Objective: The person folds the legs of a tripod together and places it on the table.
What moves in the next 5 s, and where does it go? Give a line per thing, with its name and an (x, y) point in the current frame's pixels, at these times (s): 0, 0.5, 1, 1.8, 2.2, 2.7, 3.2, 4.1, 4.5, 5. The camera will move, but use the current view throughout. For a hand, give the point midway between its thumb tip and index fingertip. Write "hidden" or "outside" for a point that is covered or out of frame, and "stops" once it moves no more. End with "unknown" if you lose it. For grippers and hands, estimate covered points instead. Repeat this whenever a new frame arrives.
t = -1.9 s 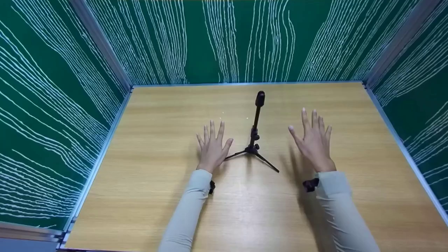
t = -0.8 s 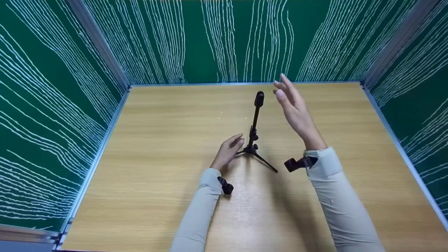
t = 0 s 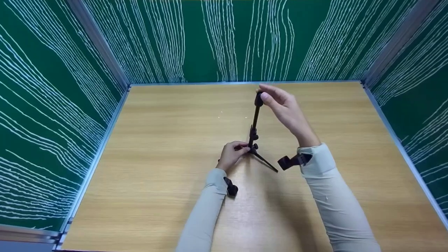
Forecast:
right hand: (270, 89) (266, 93) (267, 95) (266, 95) (266, 95) (267, 96) (266, 97) (265, 102) stops

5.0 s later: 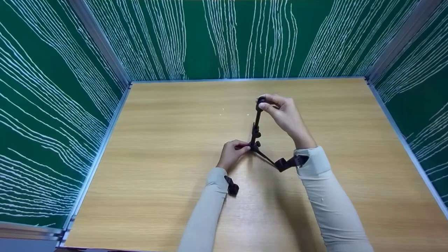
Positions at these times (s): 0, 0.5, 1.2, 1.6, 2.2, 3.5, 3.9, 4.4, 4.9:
right hand: (267, 101) (267, 104) (266, 107) (266, 108) (266, 110) (264, 116) (264, 118) stops

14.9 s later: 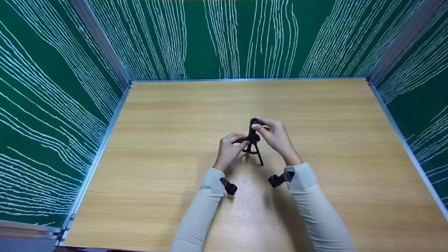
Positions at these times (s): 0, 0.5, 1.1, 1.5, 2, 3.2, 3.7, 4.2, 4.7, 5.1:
right hand: (261, 121) (261, 121) (263, 121) (261, 120) (262, 121) (266, 124) (271, 137) (270, 150) (269, 157) (267, 157)

